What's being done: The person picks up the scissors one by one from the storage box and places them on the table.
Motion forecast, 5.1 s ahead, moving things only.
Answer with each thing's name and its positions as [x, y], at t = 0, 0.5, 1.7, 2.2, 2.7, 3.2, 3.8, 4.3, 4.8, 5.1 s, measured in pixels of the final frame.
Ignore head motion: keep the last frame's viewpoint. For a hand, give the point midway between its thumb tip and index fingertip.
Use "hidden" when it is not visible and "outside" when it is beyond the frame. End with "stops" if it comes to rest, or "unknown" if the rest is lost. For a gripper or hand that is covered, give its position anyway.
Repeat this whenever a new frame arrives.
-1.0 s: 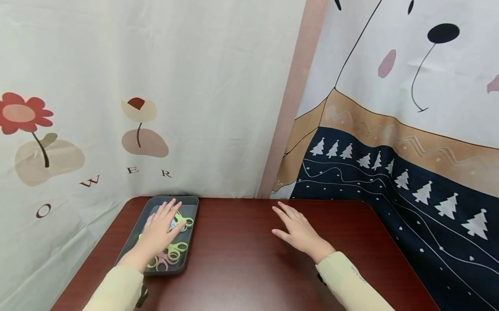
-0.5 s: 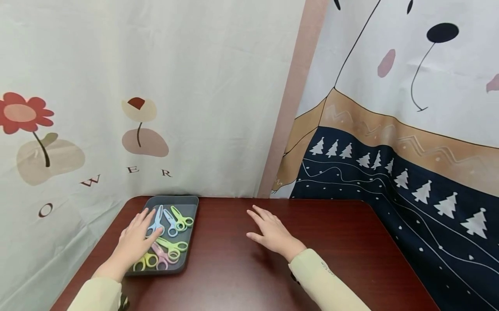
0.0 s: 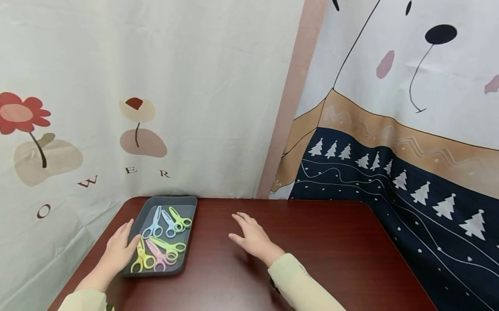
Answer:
dark gray storage tray: [159, 235] [159, 235] [160, 235] [159, 236] [160, 236] [165, 235] [171, 236] [179, 234] [184, 234] [191, 234]
left hand: [128, 227] [118, 234] [112, 245] [112, 245] [115, 245] [119, 246] [127, 246] [136, 245] [143, 245] [150, 245]
right hand: [223, 225] [208, 232] [177, 251] [175, 253] [177, 252] [182, 251] [189, 251] [198, 250] [204, 251] [211, 251]

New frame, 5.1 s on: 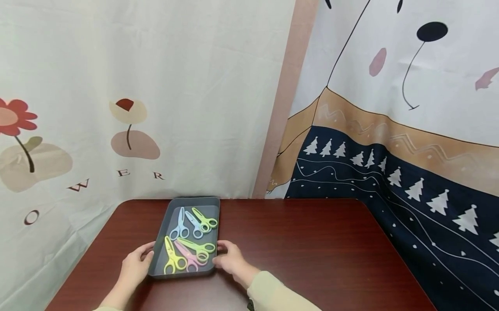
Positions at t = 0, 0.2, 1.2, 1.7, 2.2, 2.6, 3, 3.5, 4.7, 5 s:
dark gray storage tray: [186, 237] [190, 237] [206, 237] [212, 237] [221, 236] [228, 237] [232, 236] [239, 236] [251, 237] [253, 236]
left hand: [144, 248] [148, 248] [166, 247] [173, 247] [181, 247] [189, 246] [193, 246] [201, 246] [215, 246] [215, 246]
right hand: [207, 253] [210, 254] [227, 255] [234, 254] [242, 254] [250, 253] [253, 253] [260, 253] [274, 253] [274, 252]

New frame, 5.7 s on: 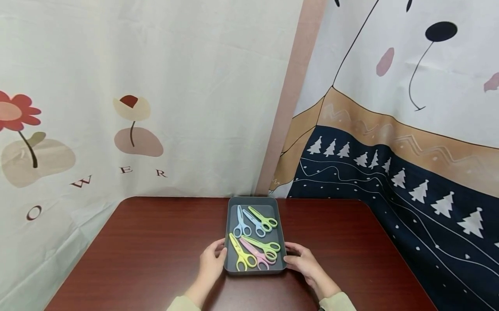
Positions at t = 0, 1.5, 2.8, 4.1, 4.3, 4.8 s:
light green scissors: [263, 246] [263, 246] [260, 244] [267, 225] [272, 221] [283, 216]
right hand: [277, 252] [252, 249] [258, 251] [265, 235] [268, 231] [277, 224]

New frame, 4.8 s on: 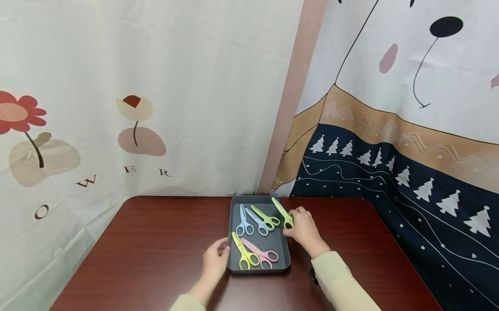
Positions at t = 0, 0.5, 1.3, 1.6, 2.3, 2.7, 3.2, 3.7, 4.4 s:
light green scissors: [285, 215] [291, 213] [296, 216] stops
right hand: [280, 223] [285, 222] [291, 225] stops

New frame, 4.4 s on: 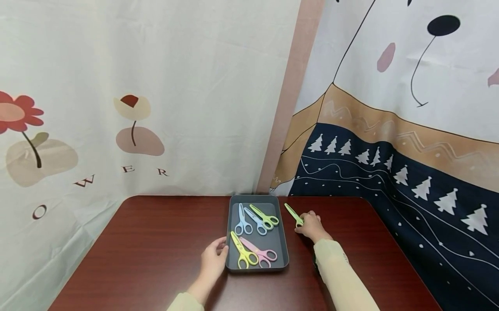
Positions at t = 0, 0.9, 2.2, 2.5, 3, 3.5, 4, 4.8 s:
right hand: [292, 226] [289, 218] [251, 235] [247, 247] [249, 256] [253, 259] stops

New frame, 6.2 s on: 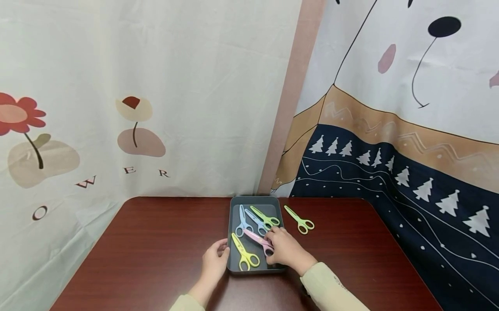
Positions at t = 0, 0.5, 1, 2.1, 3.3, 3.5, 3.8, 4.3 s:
pink scissors: [263, 243] [267, 235] [269, 232] [282, 221] [305, 215] [308, 213] [313, 213] [318, 214]
right hand: [259, 251] [263, 244] [265, 243] [278, 231] [300, 223] [304, 222] [309, 222] [315, 222]

